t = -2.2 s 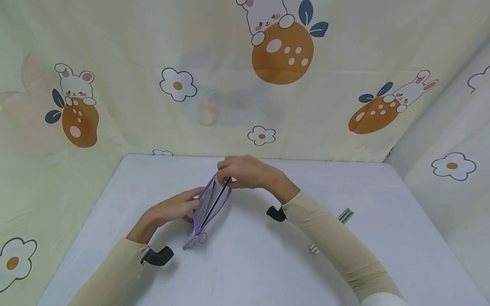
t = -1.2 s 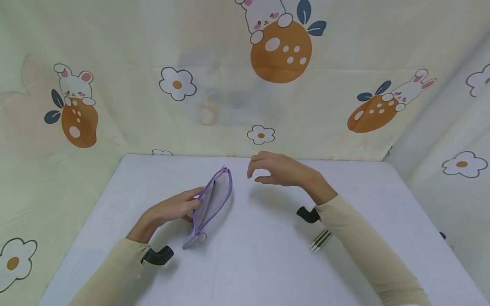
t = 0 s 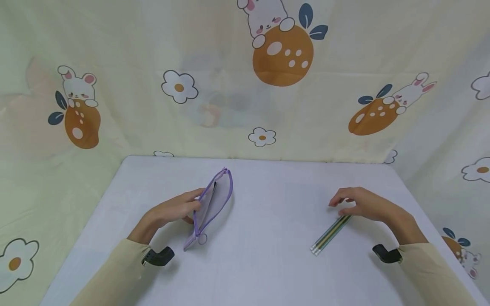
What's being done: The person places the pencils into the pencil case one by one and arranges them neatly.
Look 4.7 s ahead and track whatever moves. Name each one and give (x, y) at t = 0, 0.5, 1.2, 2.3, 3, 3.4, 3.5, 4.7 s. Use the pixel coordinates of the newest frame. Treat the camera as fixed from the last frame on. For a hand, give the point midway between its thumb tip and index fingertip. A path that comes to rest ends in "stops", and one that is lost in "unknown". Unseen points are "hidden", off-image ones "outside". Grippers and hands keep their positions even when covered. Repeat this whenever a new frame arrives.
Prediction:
teal pencil: (329, 229) (328, 227) (323, 222) (293, 194) (263, 190) (243, 187) (240, 188) (213, 204)
right hand: (339, 209) (343, 213) (343, 214) (313, 188) (285, 179) (267, 175) (264, 175) (232, 188)

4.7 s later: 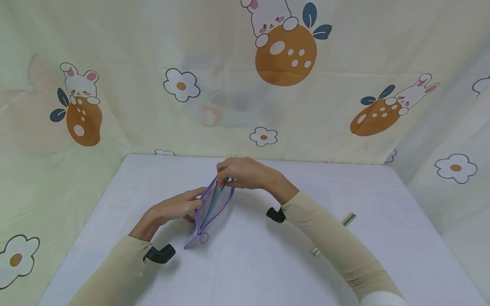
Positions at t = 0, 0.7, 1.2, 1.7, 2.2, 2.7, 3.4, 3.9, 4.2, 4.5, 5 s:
yellow pencil: (347, 219) (347, 219) (347, 219) (347, 219) (347, 219) (347, 219) (327, 228) (324, 226) (323, 223) (320, 212) (298, 200)
right hand: (234, 187) (245, 184) (279, 194) (314, 201) (338, 212) (339, 215) (344, 217) (343, 218) (342, 214) (336, 206) (316, 194)

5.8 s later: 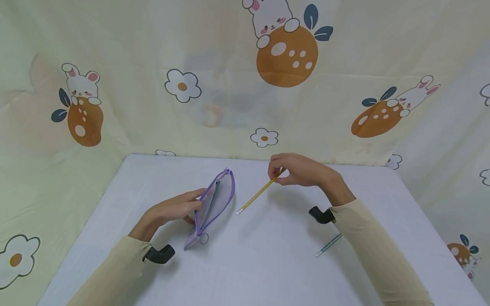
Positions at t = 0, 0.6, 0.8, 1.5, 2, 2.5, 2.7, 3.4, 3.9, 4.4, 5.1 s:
yellow pencil: (260, 191) (241, 190) (233, 194) (218, 206) (213, 205) stops
teal pencil: (335, 241) (335, 241) (335, 241) (335, 241) (335, 241) (335, 241) (335, 241) (335, 241) (335, 241) (343, 235) (339, 232)
right hand: (281, 181) (263, 178) (258, 178) (238, 189) (236, 183) (264, 191) (279, 196) (325, 214) (347, 219) (353, 223) (352, 223)

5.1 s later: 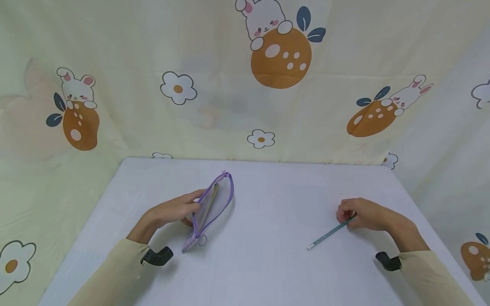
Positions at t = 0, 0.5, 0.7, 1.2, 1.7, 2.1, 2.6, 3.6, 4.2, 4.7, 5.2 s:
purple mesh pencil case: (209, 211) (210, 211) (209, 211) (209, 211) (210, 211) (210, 211) (210, 211) (209, 212) (210, 212) (214, 213) (218, 220)
teal pencil: (332, 231) (323, 221) (314, 212) (286, 197) (259, 190) (243, 189) (226, 196) (215, 208) (212, 208) (215, 207) hidden
left hand: (215, 197) (215, 198) (215, 198) (214, 198) (214, 198) (214, 198) (214, 198) (215, 198) (215, 198) (218, 198) (231, 203)
right hand: (349, 222) (340, 212) (330, 204) (306, 190) (281, 180) (267, 178) (252, 181) (233, 194) (238, 190) (253, 189) (265, 191)

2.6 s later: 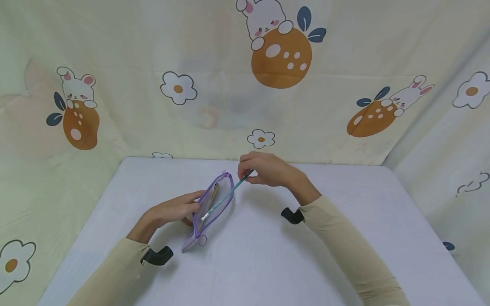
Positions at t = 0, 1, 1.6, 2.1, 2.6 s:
purple mesh pencil case: (210, 211) (209, 212) (210, 212) (214, 213) (218, 220)
teal pencil: (227, 196) (215, 208) (212, 208) (215, 207) hidden
left hand: (214, 198) (215, 198) (215, 198) (218, 198) (231, 203)
right hand: (253, 181) (233, 194) (238, 190) (253, 189) (265, 191)

